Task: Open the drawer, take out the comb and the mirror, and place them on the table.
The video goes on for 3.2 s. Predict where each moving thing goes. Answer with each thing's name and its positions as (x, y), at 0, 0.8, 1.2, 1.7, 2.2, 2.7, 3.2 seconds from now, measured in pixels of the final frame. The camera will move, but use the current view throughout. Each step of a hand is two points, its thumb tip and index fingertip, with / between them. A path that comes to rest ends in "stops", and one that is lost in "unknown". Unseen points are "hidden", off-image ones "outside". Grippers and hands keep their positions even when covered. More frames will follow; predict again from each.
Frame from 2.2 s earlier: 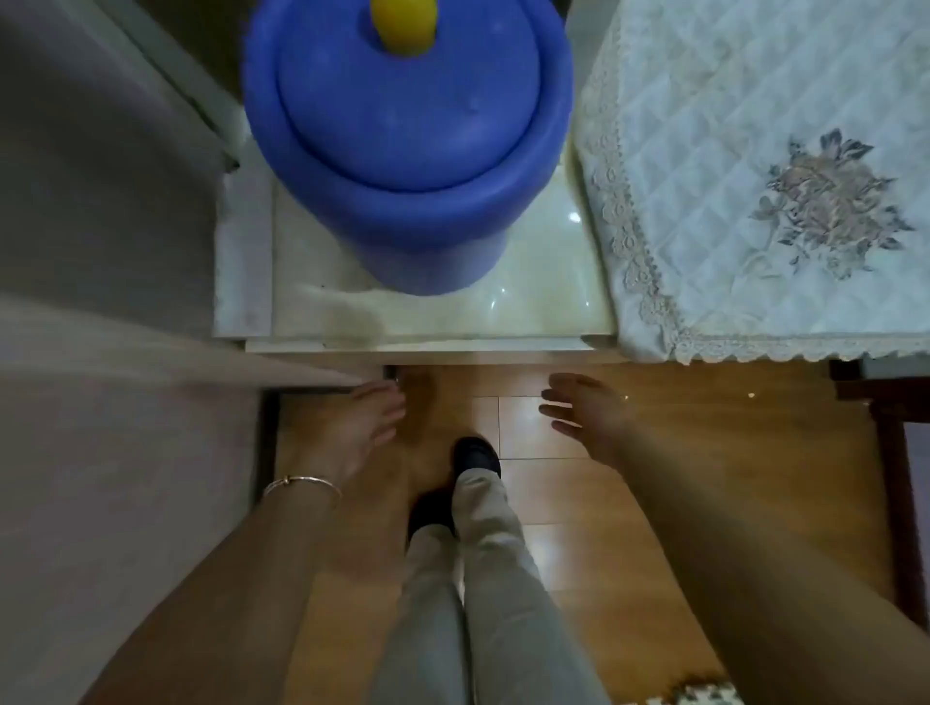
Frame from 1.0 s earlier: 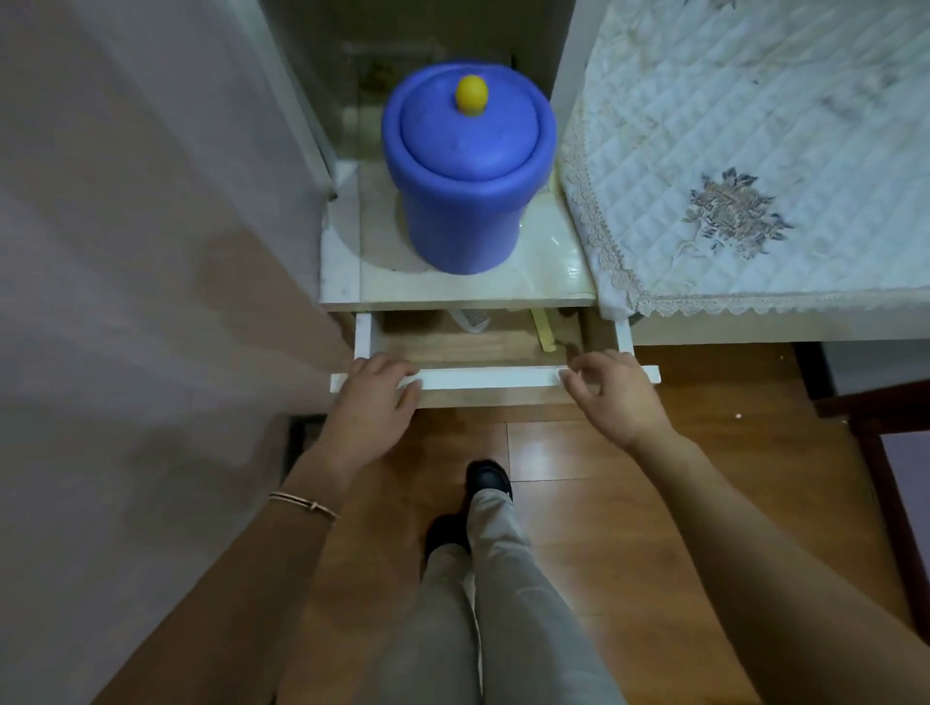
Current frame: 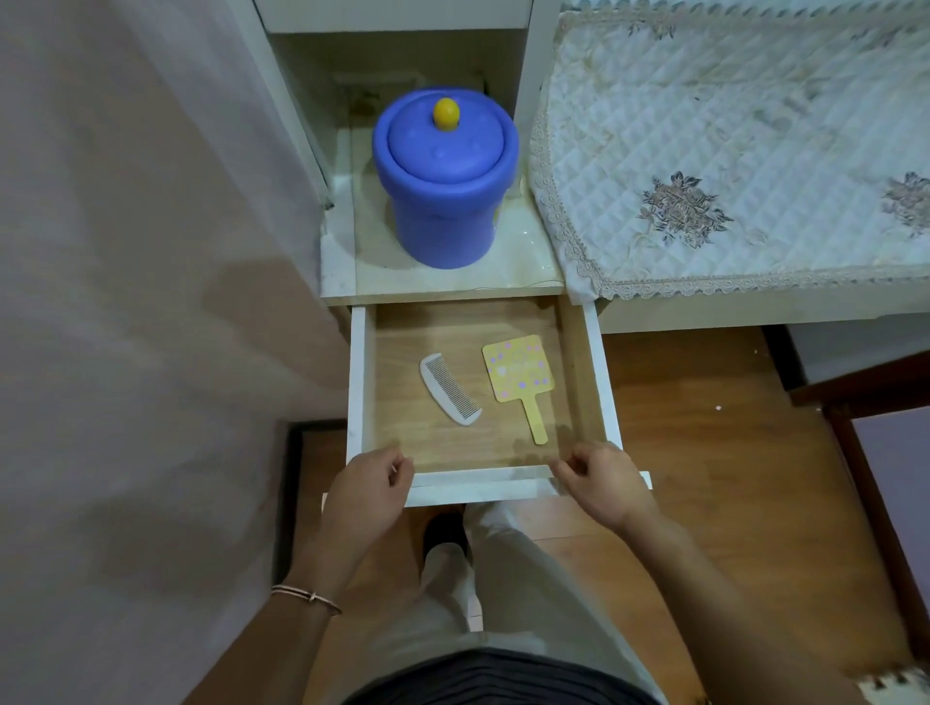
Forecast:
white comb: (449, 390) (450, 379) (453, 378) (475, 363) (592, 188) (602, 187) (600, 186)
yellow hand mirror: (520, 374) (520, 360) (522, 360) (537, 344) (667, 164) (653, 176) (652, 182)
left hand: (406, 455)/(398, 484) (469, 396)/(415, 380) (469, 388)/(419, 381) (474, 366)/(466, 354) (585, 186)/(583, 179) (587, 191)/(583, 173) (453, 385)/(452, 384)
right hand: (557, 457)/(581, 482) (524, 400)/(545, 393) (525, 400)/(526, 405) (538, 396)/(543, 396) (656, 210)/(651, 212) (658, 213)/(669, 206) (591, 414)/(594, 403)

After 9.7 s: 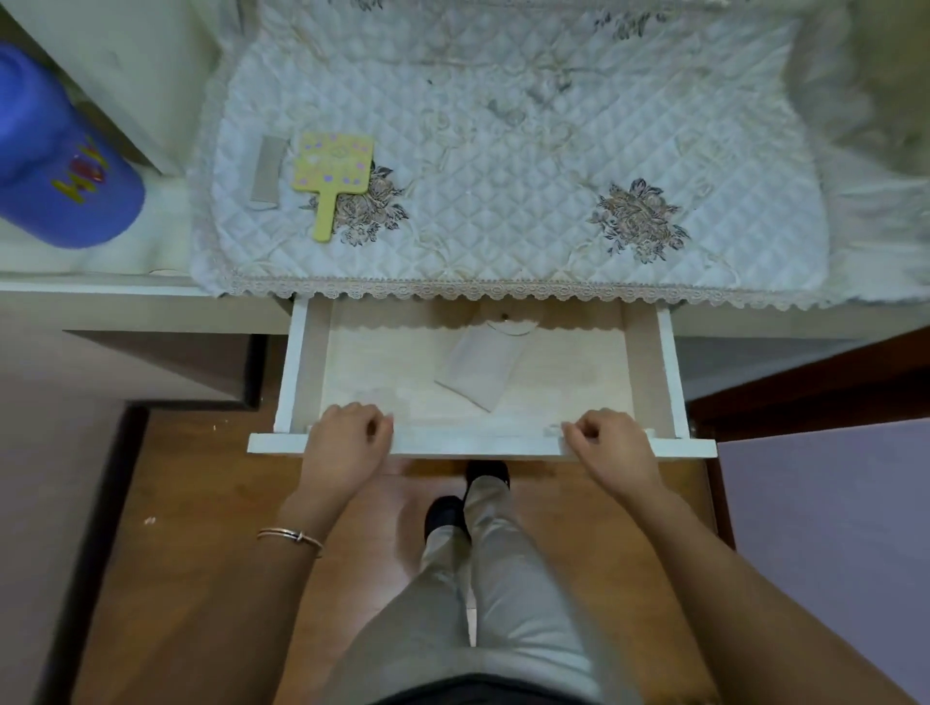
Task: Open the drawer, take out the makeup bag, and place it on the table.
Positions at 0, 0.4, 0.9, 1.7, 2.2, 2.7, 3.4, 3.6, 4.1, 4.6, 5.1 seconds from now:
wide white drawer: (480, 440) (480, 527) (480, 530) (480, 530) (480, 530) (480, 530) (479, 530) (479, 517) (483, 384) (468, 337) (466, 328)
white makeup pouch with snap flap: (487, 356) (487, 356) (492, 408) (456, 383) (462, 164) (473, 168) stops
left hand: (386, 412)/(379, 442) (379, 479)/(380, 498) (363, 479)/(366, 492) (368, 485)/(372, 487) (365, 483)/(373, 480) (371, 491)/(377, 489) (385, 566)/(388, 509) (395, 552)/(390, 497) (408, 360)/(377, 345) (389, 323)/(387, 267) (390, 376)/(398, 348)
right hand: (566, 421)/(573, 444) (570, 492)/(595, 529) (500, 453)/(518, 445) (475, 397)/(493, 396) (471, 169)/(490, 164) (458, 223)/(483, 185) (532, 541)/(541, 548) (524, 536)/(540, 505) (530, 370)/(551, 337) (548, 328)/(541, 262) (588, 406)/(603, 365)

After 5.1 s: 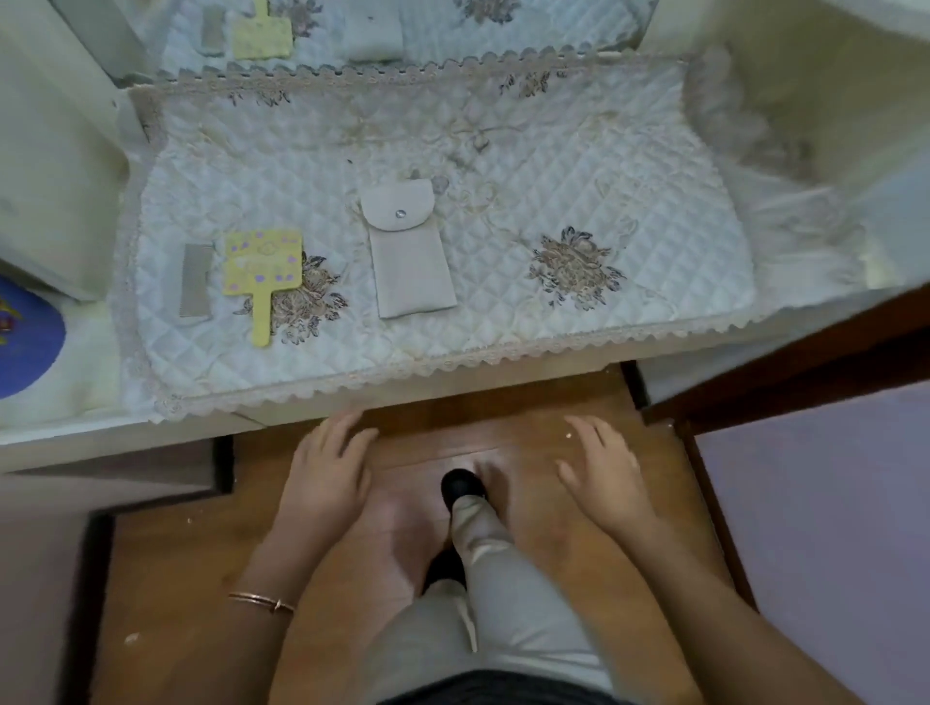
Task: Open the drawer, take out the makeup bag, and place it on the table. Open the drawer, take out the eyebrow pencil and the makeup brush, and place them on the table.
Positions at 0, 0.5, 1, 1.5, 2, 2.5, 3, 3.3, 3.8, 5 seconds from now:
small white drawer with wooden bottom: (734, 334) (734, 334) (734, 334) (734, 334) (734, 334) (745, 336) (755, 338) (755, 375) (797, 367) (822, 482)
left hand: (356, 470)/(360, 438) (436, 620)/(436, 640) (624, 552)/(623, 562) (637, 495)/(657, 498) (658, 447)/(657, 451) (666, 375)/(658, 377) (656, 371)/(664, 361) (710, 416)/(710, 412) (728, 391)/(697, 373) (751, 449)/(735, 452)
right hand: (559, 464)/(566, 418) outside (880, 669)/(870, 657) (861, 543)/(848, 545) (861, 448)/(842, 450) (771, 353)/(754, 360) (761, 349)/(763, 345) (796, 388)/(778, 389) (849, 361)/(835, 344) (847, 431)/(875, 449)

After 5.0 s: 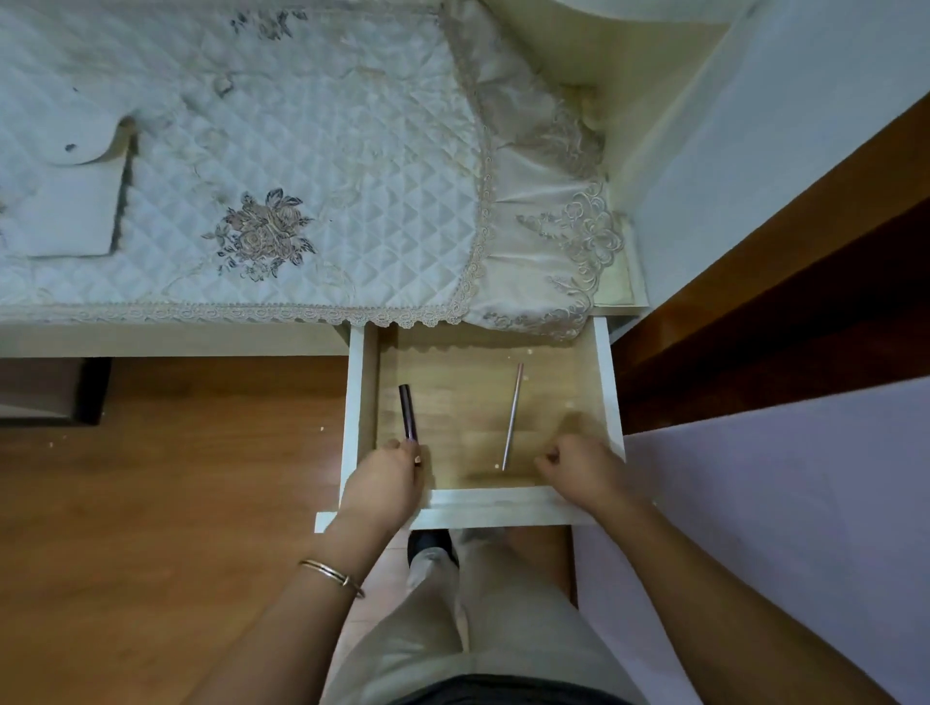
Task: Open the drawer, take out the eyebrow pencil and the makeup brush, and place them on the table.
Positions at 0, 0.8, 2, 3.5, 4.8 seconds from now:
small white drawer with wooden bottom: (487, 506) (487, 506) (487, 506) (472, 334) (403, 386)
black eyebrow pencil: (408, 417) (426, 396) (297, 208) stops
thin silver-pink makeup brush: (513, 417) (485, 404) (366, 195) stops
left hand: (411, 457)/(410, 457) (425, 415)/(420, 399) (290, 276)/(290, 264) (371, 353)/(359, 298) outside
right hand: (541, 455)/(551, 478) (483, 413)/(486, 413) (432, 255)/(427, 243) (519, 367)/(546, 298) (363, 637)/(366, 652)

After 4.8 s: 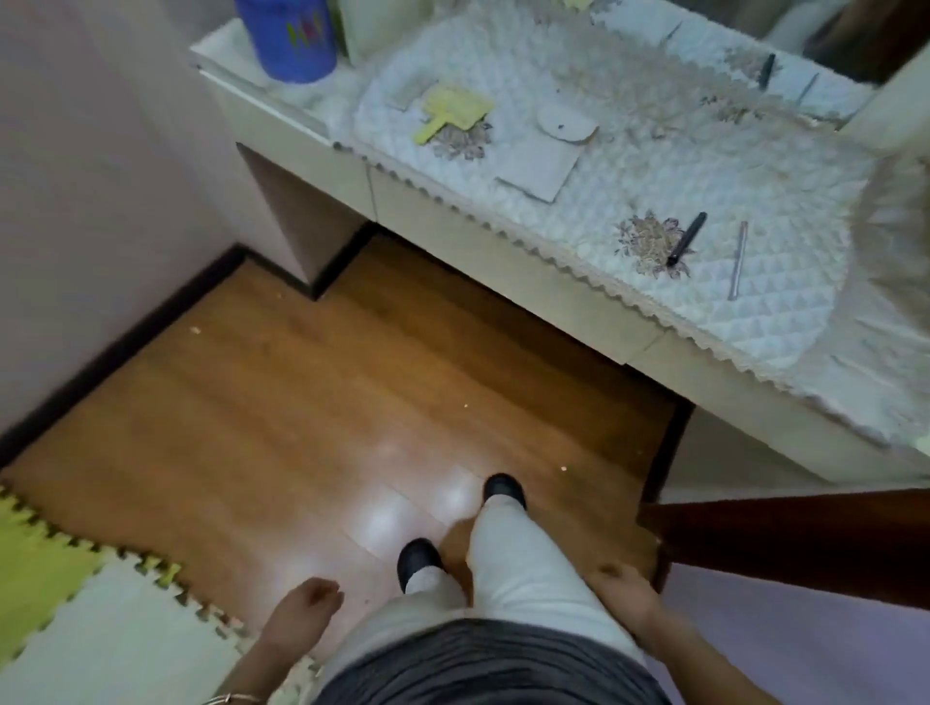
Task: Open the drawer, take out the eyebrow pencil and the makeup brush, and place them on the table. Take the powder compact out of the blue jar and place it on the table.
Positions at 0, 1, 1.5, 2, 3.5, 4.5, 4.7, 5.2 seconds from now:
left hand: (339, 603)/(338, 605) (102, 373)/(109, 375) unknown
right hand: (589, 580)/(582, 594) (312, 275)/(323, 279) unknown

